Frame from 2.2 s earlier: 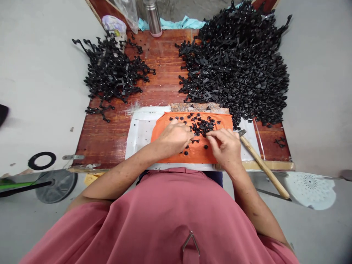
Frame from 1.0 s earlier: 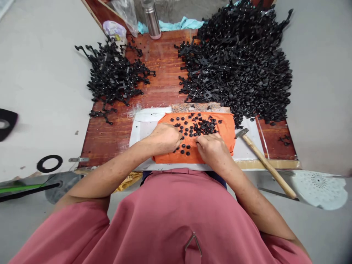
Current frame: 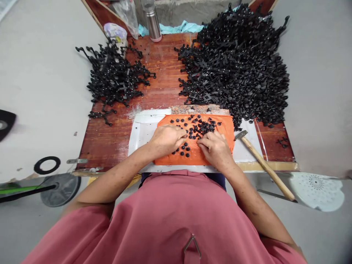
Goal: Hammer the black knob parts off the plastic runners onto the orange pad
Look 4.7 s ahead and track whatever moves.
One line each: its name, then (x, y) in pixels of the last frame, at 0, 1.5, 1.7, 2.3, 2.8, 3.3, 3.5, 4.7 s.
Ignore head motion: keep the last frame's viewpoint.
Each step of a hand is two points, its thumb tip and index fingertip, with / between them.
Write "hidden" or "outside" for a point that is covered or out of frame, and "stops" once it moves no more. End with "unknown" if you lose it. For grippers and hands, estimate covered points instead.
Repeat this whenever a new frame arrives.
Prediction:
small black knob parts: (193, 132) (191, 135) (192, 133) (192, 135) (185, 138) (185, 138) (185, 138) (190, 136)
left hand: (184, 138)/(182, 140) (192, 127)/(190, 130) (191, 126)/(186, 130) (191, 125)/(189, 130) (187, 117)/(190, 119) (192, 119)/(189, 123) (190, 120)/(187, 125) (186, 114)/(185, 118)
right hand: (199, 142)/(197, 143) (200, 132)/(198, 131) (200, 134)/(200, 136) (198, 131)/(197, 136) (199, 124)/(195, 127) (200, 125)/(196, 128) (197, 127)/(193, 130) (210, 119)/(209, 122)

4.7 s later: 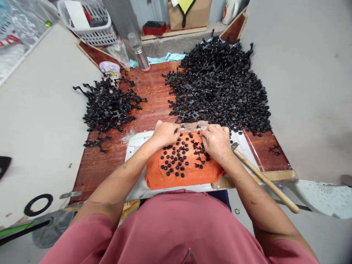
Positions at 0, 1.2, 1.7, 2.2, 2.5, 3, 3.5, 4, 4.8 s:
small black knob parts: (183, 154) (191, 156) (186, 159) (185, 157) (186, 157) (194, 152) (197, 149) (193, 148) (194, 149)
left hand: (177, 133)/(176, 137) (194, 144)/(193, 149) (192, 143)/(189, 146) (188, 140)/(187, 143) (190, 143)/(187, 147) (189, 145)/(186, 151) (194, 156)/(190, 160) (188, 157)/(189, 159) (190, 156)/(186, 162)
right hand: (200, 135)/(200, 138) (206, 143)/(206, 143) (194, 149)/(198, 151) (193, 153)/(195, 157) (192, 151)/(193, 152) (207, 151)/(206, 153) (201, 166)/(198, 167) (195, 160)/(195, 161) (203, 162)/(200, 162)

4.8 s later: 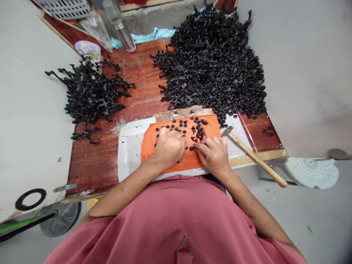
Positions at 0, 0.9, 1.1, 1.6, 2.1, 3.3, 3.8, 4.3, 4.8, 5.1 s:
small black knob parts: (189, 134) (195, 136) (195, 136) (195, 136) (182, 140) (184, 143) stops
left hand: (185, 142)/(182, 148) (194, 134)/(191, 138) (195, 135)/(191, 139) (192, 135)/(189, 140) (176, 129)/(177, 132) (182, 128)/(181, 131) (182, 128)/(181, 130) (182, 129)/(179, 132) (185, 130)/(182, 130) (186, 129)/(182, 132)
right hand: (198, 146)/(196, 147) (199, 138)/(198, 140) (199, 144)/(198, 148) (198, 139)/(198, 141) (198, 140)/(196, 143) (187, 155)/(186, 157) (188, 156)/(186, 154) (206, 145)/(203, 145) (203, 147)/(198, 146) (203, 143)/(200, 146)

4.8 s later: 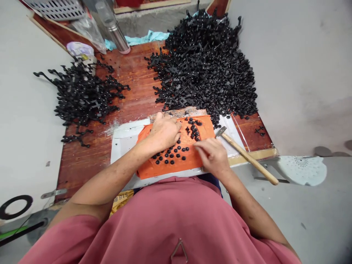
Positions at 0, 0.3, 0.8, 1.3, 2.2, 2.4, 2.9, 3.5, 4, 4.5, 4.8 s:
small black knob parts: (179, 143) (179, 144) (175, 136) (174, 140) (180, 145) (178, 144) (176, 144) (178, 145) stops
left hand: (179, 131)/(175, 131) (179, 130)/(176, 133) (178, 159)/(174, 162) (164, 149)/(164, 152) (184, 129)/(182, 133) (178, 129)/(178, 134) (176, 127)/(175, 131) (178, 127)/(174, 132) (177, 127)/(175, 131) (186, 131)/(182, 135) (187, 132)/(184, 136)
right hand: (196, 147)/(192, 146) (196, 144)/(193, 147) (187, 154)/(181, 156) (185, 152)/(183, 154) (201, 144)/(194, 142) (197, 143)/(192, 142) (194, 141)/(192, 141) (196, 145)/(192, 146) (196, 146)/(193, 147) (191, 139)/(190, 141) (191, 137)/(193, 141)

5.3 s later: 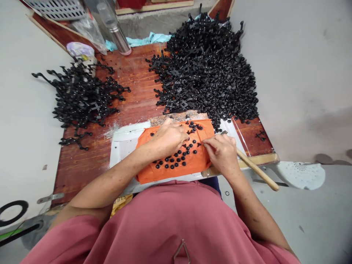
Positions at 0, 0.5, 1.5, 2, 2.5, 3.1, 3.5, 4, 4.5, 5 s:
small black knob parts: (180, 150) (181, 151) (175, 147) (174, 148) (174, 148) (172, 149) (174, 149) stops
left hand: (184, 139)/(182, 143) (188, 140)/(182, 145) (176, 127)/(173, 130) (175, 126)/(176, 129) (182, 123)/(176, 127) (177, 122)/(175, 127) (185, 122)/(186, 124) (190, 123)/(193, 125) (196, 124)/(195, 126) (195, 123)/(193, 128)
right hand: (205, 142)/(203, 144) (200, 143)/(200, 150) (195, 132)/(195, 139) (189, 130)/(191, 133) (199, 124)/(198, 128) (187, 126)/(188, 129) (199, 125)/(198, 128) (201, 127)/(198, 128) (201, 128)/(201, 130) (203, 128)/(202, 131)

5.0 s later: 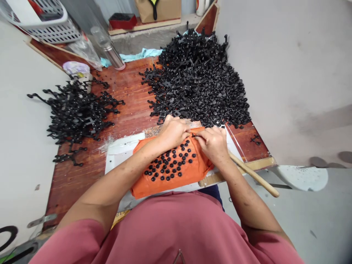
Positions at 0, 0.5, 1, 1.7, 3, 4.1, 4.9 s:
left hand: (188, 132)/(187, 137) (177, 139)/(178, 143) (186, 142)/(183, 145) (170, 145)/(172, 145) (170, 154)/(172, 154) (148, 140)/(151, 142) (170, 111)/(168, 112)
right hand: (197, 136)/(196, 139) (192, 146)/(191, 148) (193, 136)/(192, 139) (196, 138)/(194, 140) (190, 173)/(183, 175) (182, 130)/(182, 133) (198, 137)/(196, 138)

